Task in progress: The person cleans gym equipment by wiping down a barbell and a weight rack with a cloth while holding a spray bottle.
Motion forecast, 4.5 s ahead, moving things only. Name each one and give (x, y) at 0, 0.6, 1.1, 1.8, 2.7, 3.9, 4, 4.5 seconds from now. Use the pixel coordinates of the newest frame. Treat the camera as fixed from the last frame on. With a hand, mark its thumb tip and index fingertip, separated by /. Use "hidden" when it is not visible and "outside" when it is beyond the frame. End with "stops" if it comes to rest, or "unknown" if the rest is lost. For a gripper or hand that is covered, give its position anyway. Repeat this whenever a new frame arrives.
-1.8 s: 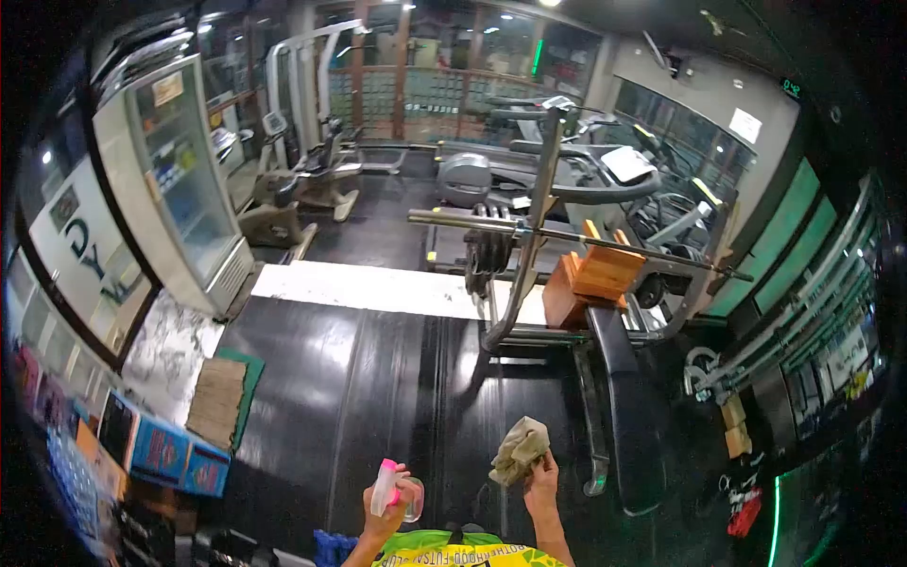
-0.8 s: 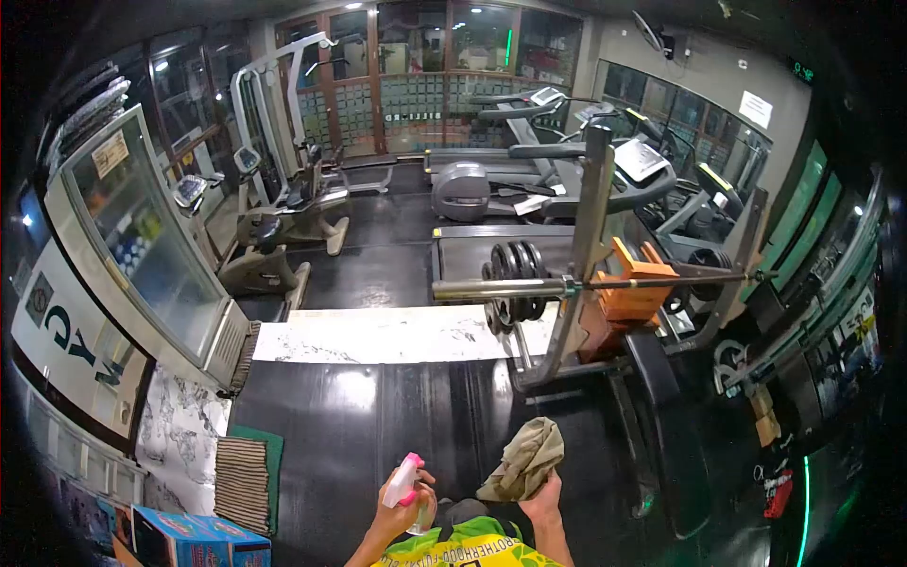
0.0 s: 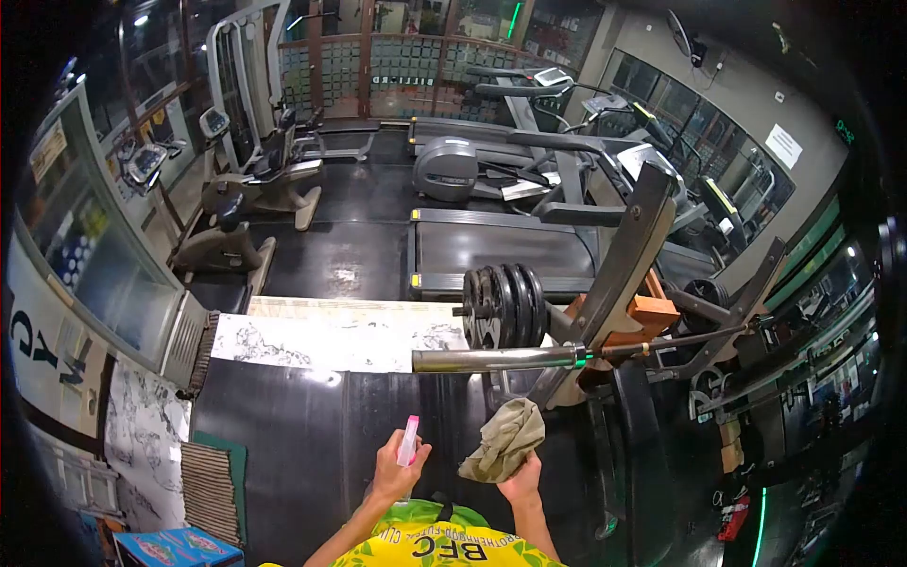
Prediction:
clear spray bottle with pink nozzle: (407, 448) (449, 418) (513, 415) (409, 427) (390, 414) (397, 408) (395, 407) (385, 409)
olive-beige cleaning cloth: (505, 439) (555, 423) (592, 430) (471, 342) (531, 347) (469, 356) (522, 356) (544, 356)
left hand: (430, 447)/(418, 444) (469, 421)/(460, 416) (533, 414)/(524, 409) (428, 417)/(426, 416) (406, 405)/(401, 400) (412, 397)/(409, 395) (412, 398)/(408, 395) (400, 399)/(395, 396)
right hand: (527, 439)/(509, 424) (577, 426)/(567, 407) (625, 428)/(613, 408) (485, 368)/(485, 338) (540, 368)/(544, 346) (500, 363)/(485, 350) (548, 352)/(538, 341) (563, 357)/(565, 342)

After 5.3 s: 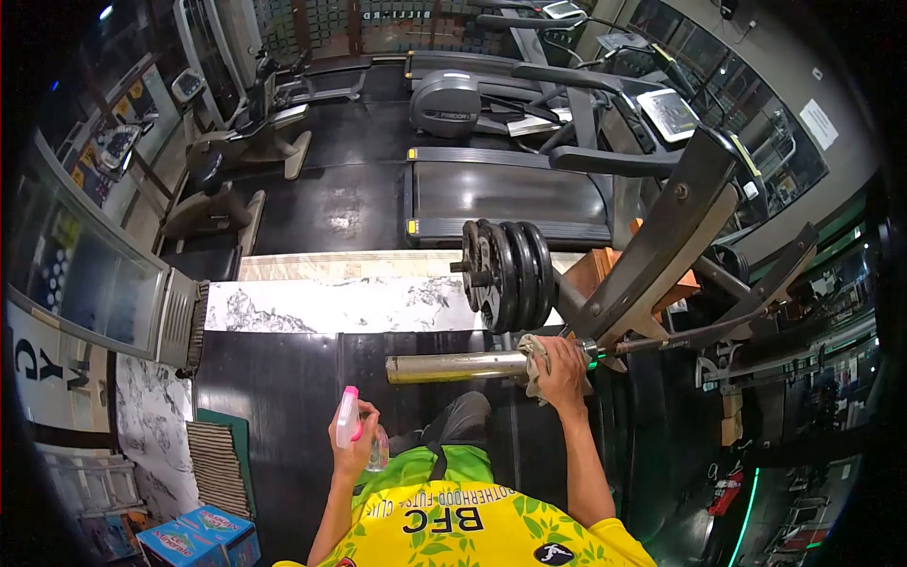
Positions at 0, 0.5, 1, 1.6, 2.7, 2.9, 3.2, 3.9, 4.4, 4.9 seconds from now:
clear spray bottle with pink nozzle: (357, 427) (355, 432) (347, 438) (356, 436) (358, 432) (350, 438) (360, 437) (365, 432) (362, 428) (381, 426)
olive-beige cleaning cloth: (540, 360) (434, 353) (474, 344) (557, 357) (510, 344) (403, 350) (451, 356) (493, 371) (580, 359) (564, 388)
left hand: (375, 414)/(371, 412) (370, 419)/(367, 415) (359, 424)/(356, 420) (371, 426)/(366, 420) (375, 423)/(370, 416) (364, 426)/(359, 420) (374, 426)/(371, 420) (383, 421)/(380, 418) (380, 419)/(376, 416) (401, 417)/(397, 412)
right hand: (535, 356)/(539, 336) (444, 357)/(441, 346) (481, 343)/(482, 337) (544, 343)/(546, 337) (513, 341)/(514, 334) (406, 350)/(408, 342) (474, 362)/(457, 350) (512, 376)/(497, 356) (589, 332)/(581, 322) (569, 392)/(582, 374)

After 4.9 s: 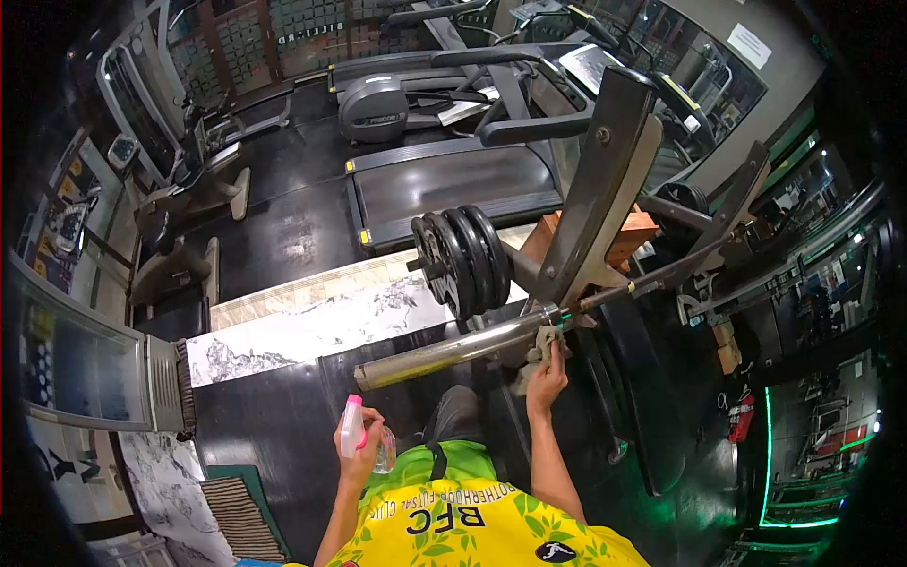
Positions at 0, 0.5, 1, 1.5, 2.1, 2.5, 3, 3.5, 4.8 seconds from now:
clear spray bottle with pink nozzle: (363, 435) (362, 438) (375, 431) (389, 446) (426, 434) (444, 445) (446, 450) (434, 464) (489, 422)
olive-beige cleaning cloth: (539, 357) (518, 334) (543, 314) (522, 331) (519, 385) (525, 293) (539, 367) (523, 315) (528, 355)
left hand: (379, 422)/(375, 418) (380, 427)/(374, 422) (392, 421)/(386, 415) (412, 439)/(405, 433) (451, 425)/(443, 419) (469, 434)/(462, 429) (466, 435)/(461, 432) (451, 448)/(445, 445) (527, 418)/(505, 395)
right hand: (545, 360)/(552, 339) (553, 314)/(540, 301) (547, 315)/(547, 295) (526, 320)/(528, 320) (533, 375)/(527, 367) (543, 318)/(528, 307) (555, 357)/(545, 345) (501, 331)/(502, 321) (532, 353)/(527, 337)

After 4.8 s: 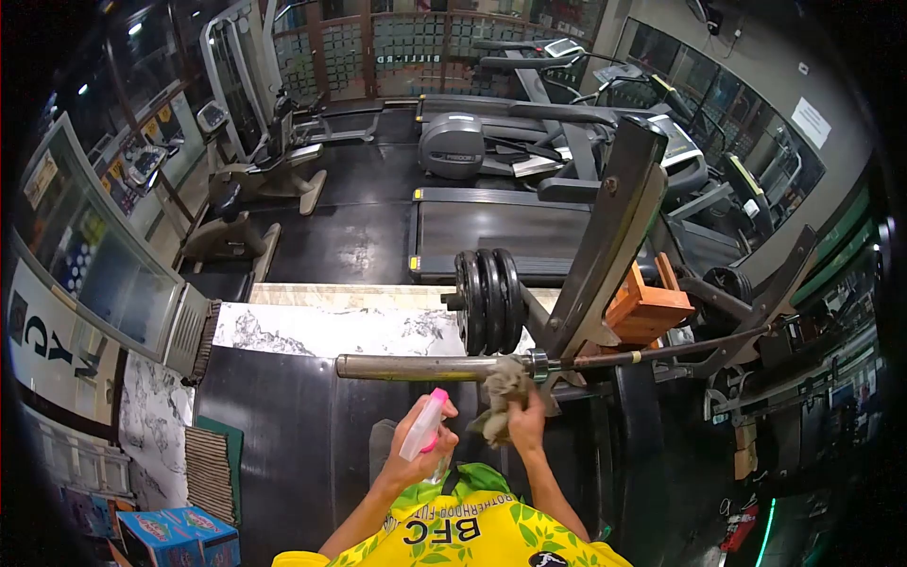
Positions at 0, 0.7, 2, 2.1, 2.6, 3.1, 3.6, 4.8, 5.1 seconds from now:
clear spray bottle with pink nozzle: (425, 431) (492, 341) (552, 232) (549, 235) (513, 280) (468, 291) (474, 305) (467, 314) (449, 314)
olive-beige cleaning cloth: (505, 394) (601, 371) (666, 312) (671, 246) (617, 230) (632, 164) (588, 309) (633, 187) (617, 216)
left hand: (462, 440)/(450, 412) (528, 355)/(522, 335) (585, 239)/(572, 241) (581, 244)/(569, 243) (544, 291)/(538, 285) (496, 304)/(493, 294) (496, 319)/(497, 307) (491, 325)/(488, 317) (473, 325)/(471, 315)
right hand: (509, 393)/(508, 377) (605, 382)/(622, 371) (641, 318)/(675, 311) (646, 252)/(666, 237) (605, 250)/(611, 229) (639, 185)/(643, 166) (584, 333)/(589, 317) (594, 180)/(597, 173) (576, 223)/(581, 218)

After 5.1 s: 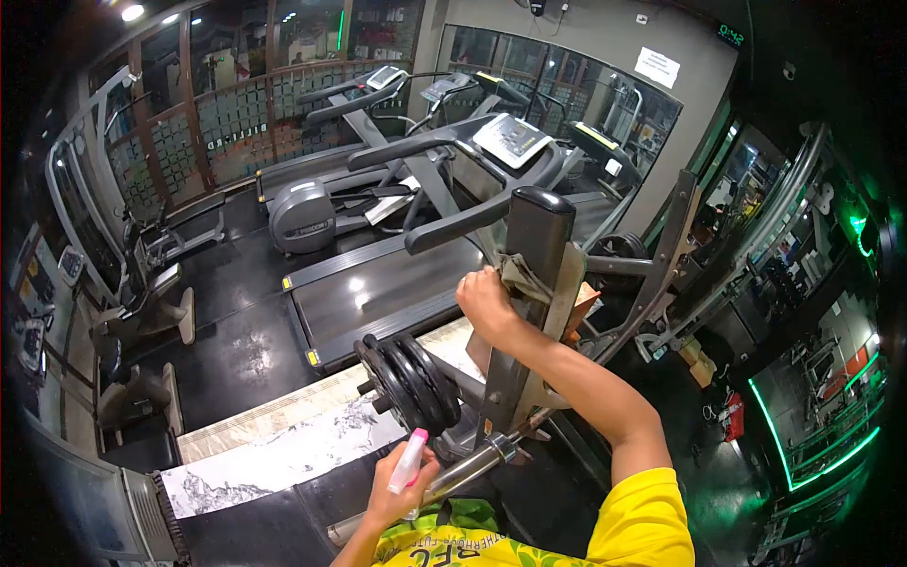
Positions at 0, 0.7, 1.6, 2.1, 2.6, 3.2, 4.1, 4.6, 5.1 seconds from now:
clear spray bottle with pink nozzle: (408, 466) (402, 464) (406, 464) (427, 469) (415, 468) (423, 473) (435, 472) (443, 477) (435, 472)
olive-beige cleaning cloth: (516, 276) (518, 273) (503, 291) (534, 300) (528, 285) (511, 363) (532, 299) (538, 395) (547, 258)
left hand: (437, 466)/(428, 456) (430, 464)/(424, 456) (434, 465)/(428, 458) (455, 470)/(449, 461) (443, 466)/(438, 457) (451, 471)/(444, 463) (462, 472)/(456, 462) (470, 478)/(464, 468) (461, 471)/(455, 463)
right hand: (477, 301)/(478, 292) (526, 306)/(525, 279) (489, 307)/(487, 279) (515, 328)/(519, 300) (487, 288)/(485, 257) (486, 361)/(480, 339) (536, 324)/(534, 306) (523, 413)/(523, 399) (573, 293)/(559, 275)

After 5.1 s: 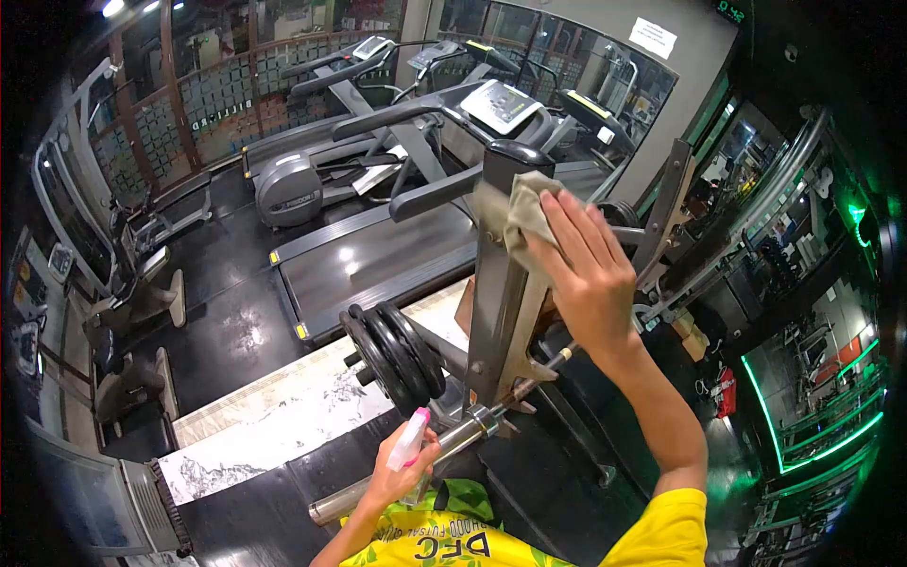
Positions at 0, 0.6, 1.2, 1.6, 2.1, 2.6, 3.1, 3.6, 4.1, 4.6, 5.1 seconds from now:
clear spray bottle with pink nozzle: (411, 448) (411, 433) (402, 423) (384, 434) (358, 443) (378, 435) (401, 433) (437, 440) (500, 431) (521, 435) (525, 439)
olive-beige cleaning cloth: (522, 215) (500, 349) (524, 149) (487, 197) (474, 342) (422, 380) (510, 167) (530, 149) (543, 203) (532, 267) (534, 371)
left hand: (438, 447)/(432, 438) (440, 433)/(434, 423) (429, 425)/(423, 417) (411, 432)/(404, 424) (384, 437)/(377, 431) (406, 432)/(399, 423) (429, 431)/(422, 420) (464, 436)/(455, 427) (520, 417)/(512, 412) (534, 419)/(527, 414) (537, 421)/(528, 420)
right hand: (551, 254)/(535, 234) (515, 367)/(498, 346) (472, 173)/(463, 158) (465, 251)/(461, 226) (458, 362)/(460, 352) (431, 367)/(408, 364) (539, 161)/(520, 123) (525, 172)/(512, 152) (549, 207)/(549, 168) (535, 291)/(535, 285) (552, 375)/(532, 362)

